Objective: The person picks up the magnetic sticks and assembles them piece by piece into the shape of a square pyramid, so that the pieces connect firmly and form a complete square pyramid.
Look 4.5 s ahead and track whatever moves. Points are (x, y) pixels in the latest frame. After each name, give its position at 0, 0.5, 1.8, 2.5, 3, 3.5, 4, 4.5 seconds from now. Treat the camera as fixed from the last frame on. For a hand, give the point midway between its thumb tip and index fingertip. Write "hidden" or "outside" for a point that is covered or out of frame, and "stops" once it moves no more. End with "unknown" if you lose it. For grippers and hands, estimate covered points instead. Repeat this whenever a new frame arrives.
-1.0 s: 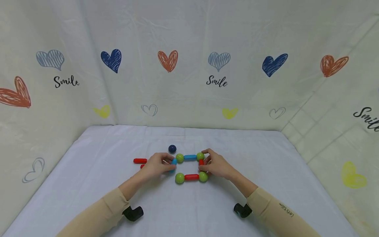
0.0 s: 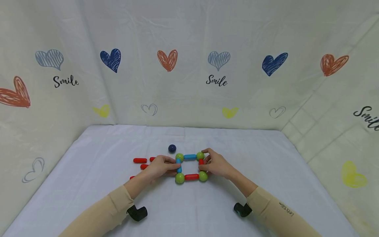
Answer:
red magnetic stick: (155, 159) (155, 159) hidden (157, 160) (157, 159) (160, 155) (166, 150) (174, 148)
left hand: (184, 165) (184, 165) (173, 155) (166, 157) (165, 160) (168, 157) (174, 151) (180, 149)

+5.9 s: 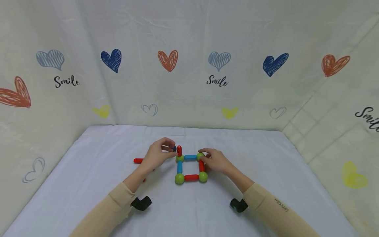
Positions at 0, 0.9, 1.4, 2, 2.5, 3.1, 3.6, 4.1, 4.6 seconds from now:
blue magnetic stick: (180, 168) (182, 166) (184, 163) (184, 164) (185, 164) (189, 162) stops
red magnetic stick: (179, 151) (185, 149) (189, 149) (191, 150) (192, 150) (200, 151) (203, 152) stops
red magnetic stick: (149, 169) (149, 169) (149, 168) (149, 169) (153, 165) (159, 159) (167, 156) (175, 153) (180, 153)
left hand: (180, 149) (165, 162) (159, 169) (159, 171) (163, 167) (168, 160) (174, 155) (182, 151) (187, 151)
right hand: (204, 156) (210, 161) (212, 163) (208, 159) (202, 158) (206, 160) (208, 162) stops

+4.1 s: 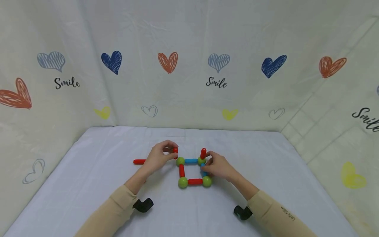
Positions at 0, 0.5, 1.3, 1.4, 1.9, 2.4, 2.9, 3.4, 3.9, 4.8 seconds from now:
blue magnetic stick: (191, 161) (191, 161) (191, 161) (191, 161) (195, 162) (198, 163) (200, 164) stops
red magnetic stick: (203, 153) (203, 154) (203, 154) (204, 154) (207, 157) (209, 162) (209, 166) (209, 168) stops
red magnetic stick: (175, 153) (180, 154) (181, 154) (181, 154) (186, 151) (190, 150) (195, 149) (197, 149) (197, 149) (200, 150)
red magnetic stick: (139, 180) (139, 180) (139, 180) (139, 180) (139, 180) (139, 180) (139, 180) (139, 180) (140, 181) (151, 169)
left hand: (182, 151) (187, 151) (187, 151) (186, 151) (178, 159) (169, 166) (156, 176) (148, 181) (146, 183) (159, 170)
right hand: (208, 164) (208, 164) (207, 160) (207, 160) (210, 165) (210, 168) (212, 172) (213, 163) (205, 158) (205, 160)

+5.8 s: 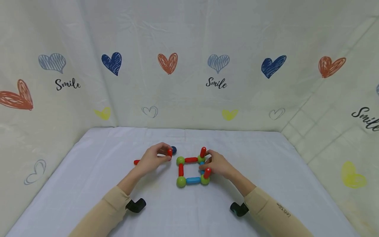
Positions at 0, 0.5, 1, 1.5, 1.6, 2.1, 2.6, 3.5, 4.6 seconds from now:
blue magnetic stick: (202, 169) (202, 169) (202, 169) (202, 169) (202, 169) (203, 170) (203, 174) (200, 177) (199, 178)
red magnetic stick: (207, 173) (207, 173) (207, 173) (207, 173) (207, 173) (204, 177) (199, 180) (191, 179) (189, 179)
red magnetic stick: (203, 152) (203, 152) (203, 153) (203, 153) (203, 152) (206, 156) (208, 160) (209, 165) (209, 167)
red magnetic stick: (170, 155) (177, 152) (180, 152) (180, 152) (181, 153) (184, 152) (187, 151) (193, 150) (194, 150)
left hand: (176, 154) (183, 151) (186, 152) (186, 151) (185, 151) (176, 154) (166, 154) (152, 161) (152, 164)
right hand: (207, 163) (207, 163) (207, 163) (207, 158) (207, 158) (210, 163) (211, 166) (212, 171) (204, 159)

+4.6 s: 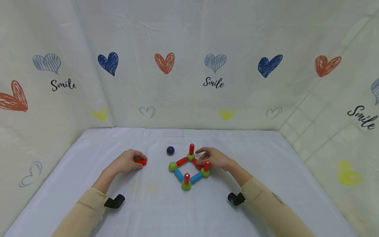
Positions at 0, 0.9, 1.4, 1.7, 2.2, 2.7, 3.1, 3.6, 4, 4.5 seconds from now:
blue magnetic stick: (197, 178) (193, 181) (191, 181) stops
red magnetic stick: (187, 179) (181, 179) (179, 177) (178, 176) (177, 175) (177, 175) stops
red magnetic stick: (207, 167) (205, 171) (205, 174) (204, 174) (203, 175) (202, 175) (202, 175) (202, 175) (202, 174) (200, 172)
red magnetic stick: (192, 149) (196, 152) stops
red magnetic stick: (141, 163) (152, 156) (162, 154) (168, 152) (175, 152) stops
left hand: (149, 164) (160, 158) (169, 154) (174, 151) (181, 150) (183, 151) (179, 152) (182, 166) (184, 174) (184, 171)
right hand: (201, 159) (202, 161) (203, 162) (203, 162) (203, 163) (203, 162) (208, 164) (208, 171) (206, 174) (204, 171)

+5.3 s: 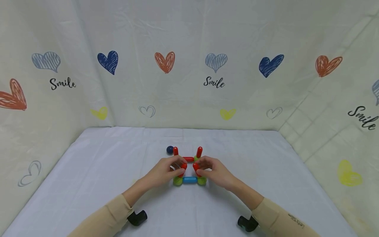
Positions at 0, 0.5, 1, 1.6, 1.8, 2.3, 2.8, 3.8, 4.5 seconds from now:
red magnetic stick: (200, 152) (200, 152) (200, 152) (199, 152) (198, 153) (196, 155) (194, 158) stops
red magnetic stick: (176, 152) (176, 152) (176, 152) (176, 152) (178, 153) (181, 155) (184, 158) stops
left hand: (191, 168) (190, 167) (178, 153) (182, 151) (184, 151) (189, 155) (192, 159) (179, 149) (183, 146)
right hand: (200, 168) (201, 167) (209, 152) (204, 150) (203, 152) (200, 155) (198, 158) (205, 161) (201, 162)

